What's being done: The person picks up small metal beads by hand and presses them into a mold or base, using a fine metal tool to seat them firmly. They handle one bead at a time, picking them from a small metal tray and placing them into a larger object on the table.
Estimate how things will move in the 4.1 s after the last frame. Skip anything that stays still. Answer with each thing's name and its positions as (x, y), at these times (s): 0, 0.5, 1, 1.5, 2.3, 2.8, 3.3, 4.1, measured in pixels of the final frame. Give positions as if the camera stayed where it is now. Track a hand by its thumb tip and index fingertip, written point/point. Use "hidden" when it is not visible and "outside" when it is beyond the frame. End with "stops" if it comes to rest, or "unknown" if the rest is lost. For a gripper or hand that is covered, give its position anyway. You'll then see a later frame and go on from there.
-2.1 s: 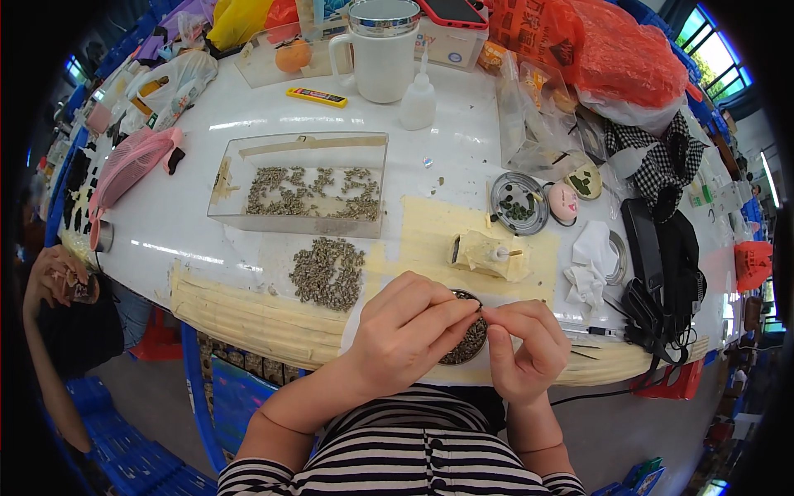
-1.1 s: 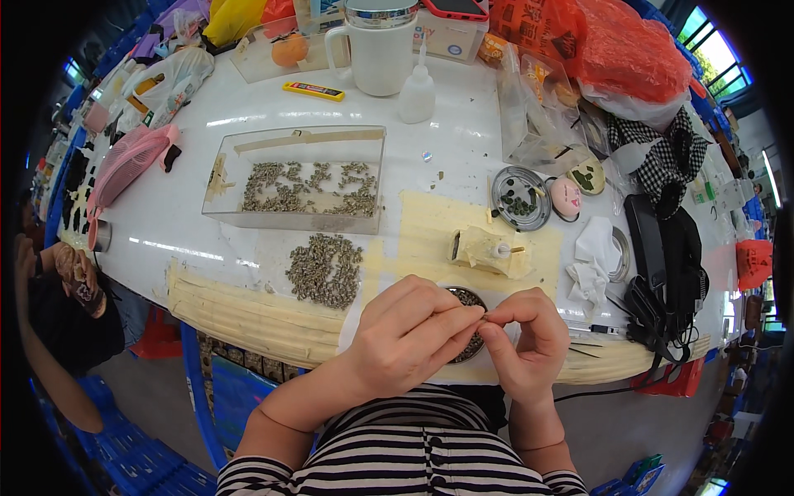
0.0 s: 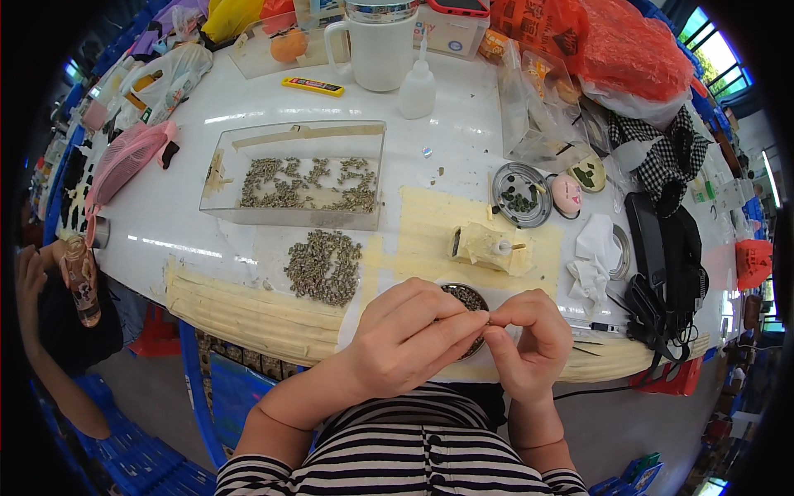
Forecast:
tiny metal bead piece: (488, 322) (486, 310) (480, 307) (474, 304) stops
fine needle tool with brass handle: (514, 247) (514, 247) (514, 247) (517, 250) (505, 302) (504, 300) (503, 300) (522, 252)
right hand: (476, 328)/(491, 316) (481, 324)/(493, 307) (537, 262)/(545, 245) (526, 256)/(536, 249) (527, 303)/(521, 290) (526, 299)/(520, 289) (521, 298)/(516, 290) (532, 254)/(541, 249)

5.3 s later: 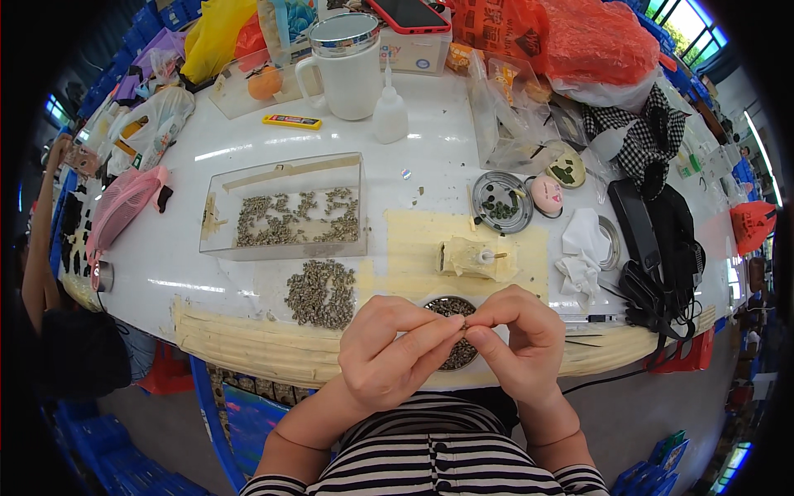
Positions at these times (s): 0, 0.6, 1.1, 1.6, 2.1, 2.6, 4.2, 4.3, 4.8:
right hand: (463, 334)/(467, 320) (458, 340)/(460, 321) stops

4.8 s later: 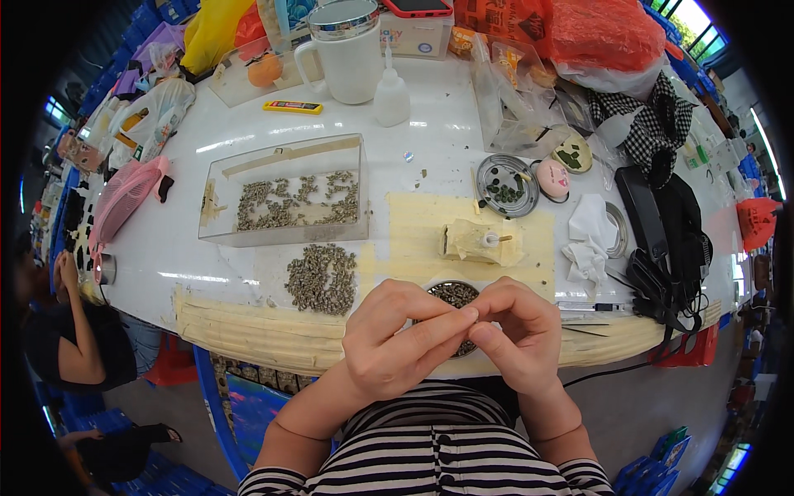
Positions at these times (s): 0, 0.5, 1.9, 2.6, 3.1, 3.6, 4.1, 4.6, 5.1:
left hand: (459, 328)/(471, 309) (458, 318)/(464, 304) (458, 323)/(468, 309) (461, 322)/(470, 309) (463, 325)/(468, 311) (463, 320)/(469, 306) stops
right hand: (462, 333)/(466, 313) (468, 324)/(485, 306) (461, 331)/(474, 312) (478, 315)/(479, 311) (487, 306)/(483, 305) (481, 312)/(480, 306) (474, 319)/(481, 302) (468, 323)/(478, 303) (466, 327)/(473, 300)

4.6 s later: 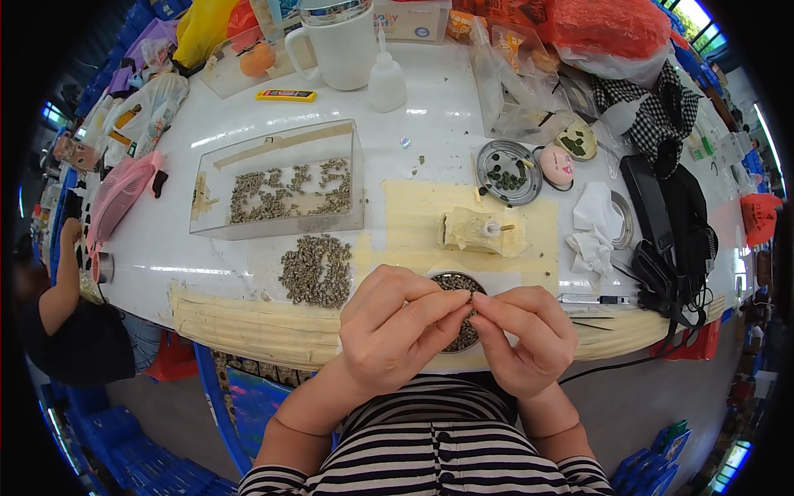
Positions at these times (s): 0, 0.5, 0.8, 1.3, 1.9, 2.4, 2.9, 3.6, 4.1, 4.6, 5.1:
tiny metal bead piece: (471, 301) (471, 306) (474, 310) (478, 315) (470, 302) (471, 301) (476, 310) (473, 298) (473, 300) (467, 290) (463, 287)
fine needle tool with brass handle: (502, 228) (502, 228) (502, 228) (502, 228) (502, 228) (502, 228) (502, 228) (502, 228) (502, 228) (502, 228) (519, 237)
left hand: (456, 304)/(462, 293) (457, 311)/(463, 296) (458, 314)/(468, 296) (460, 320)/(470, 302) (457, 307)/(462, 293) (456, 308)/(461, 293) (460, 317)/(469, 300) (458, 302)/(463, 290) (457, 303)/(464, 292) (455, 297)/(457, 283) (451, 295)/(452, 277)
right hand: (467, 316)/(477, 296) (465, 320)/(472, 293) (463, 325)/(468, 300) (471, 329)/(478, 307) (464, 316)/(476, 292) (463, 319)/(480, 296) (462, 326)/(468, 307) (464, 316)/(481, 290) (468, 313)/(479, 291) (518, 255)/(528, 233) (527, 248)/(543, 240)

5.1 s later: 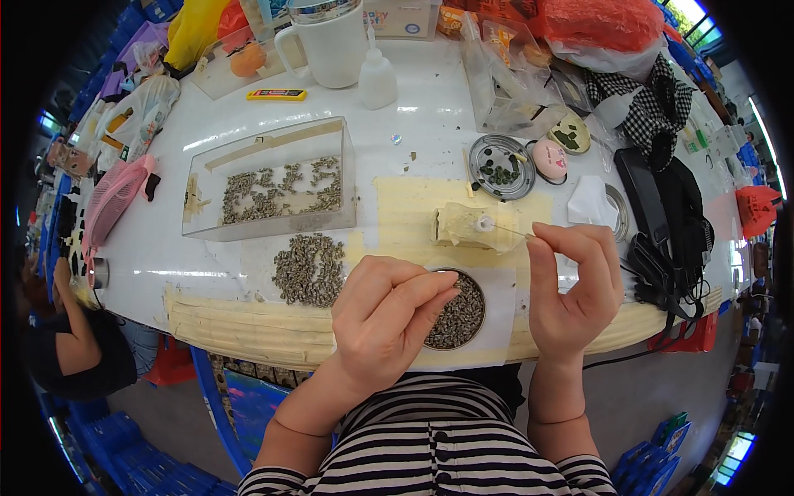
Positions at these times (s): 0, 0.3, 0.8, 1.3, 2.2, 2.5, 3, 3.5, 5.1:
tiny metal bead piece: (457, 284) (462, 288) (460, 284) (444, 272) (439, 271) (430, 267) (454, 275) (458, 278) (463, 284)
fine needle tool with brass handle: (512, 232) (500, 288) (522, 255) (491, 228) (491, 228) (491, 228) (490, 226) (503, 283) (499, 230)
round metal tray of beads: (448, 309) (448, 309) (448, 309) (448, 309) (441, 311) (411, 313) stops
left hand: (445, 292)/(445, 274) (449, 293)/(451, 276) (447, 291)/(448, 275) (435, 277)/(430, 264) (429, 278)/(422, 267) (420, 275)/(414, 262) (443, 282)/(439, 272) (445, 287)/(443, 274) (451, 291)/(449, 279)
right hand: (521, 243)/(537, 234) (518, 287)/(520, 271) (532, 255)/(537, 248) (499, 246)/(513, 227) (428, 350)/(469, 274) (411, 348)/(444, 275) (496, 237)/(503, 217) (517, 272)/(525, 262) (506, 238)/(517, 226)

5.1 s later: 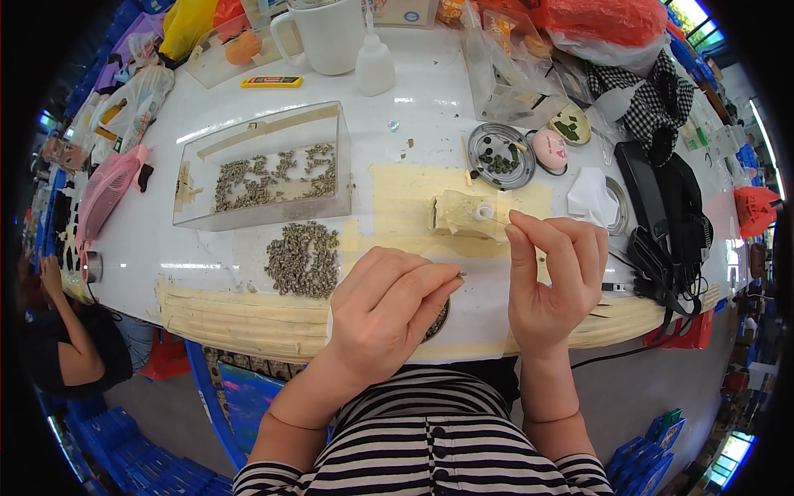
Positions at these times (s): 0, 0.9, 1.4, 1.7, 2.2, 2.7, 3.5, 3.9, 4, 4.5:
tiny metal bead piece: (462, 274) (463, 275) (463, 275) (462, 275) (462, 281) (462, 284) (468, 288) (472, 296) (473, 303) (465, 284)
fine needle tool with brass handle: (499, 219) (492, 276) (494, 276) (530, 250) (493, 207) stops
left hand: (449, 281)/(447, 269) (450, 283)/(447, 269) (448, 282)/(446, 270) (447, 282)/(446, 269) (448, 286)/(448, 274) (450, 286)/(454, 274) (452, 289)/(457, 277) (458, 300)/(462, 287) (457, 309)/(464, 292) (455, 287)/(454, 277)
right hand: (506, 227)/(518, 215) (497, 272)/(506, 265) (506, 269)/(511, 262) (540, 243)/(545, 238) (515, 236)/(523, 225) (462, 288)/(474, 280) (468, 291)/(472, 283) (472, 297)/(472, 288) (477, 296)/(468, 296) (467, 300)/(470, 278)

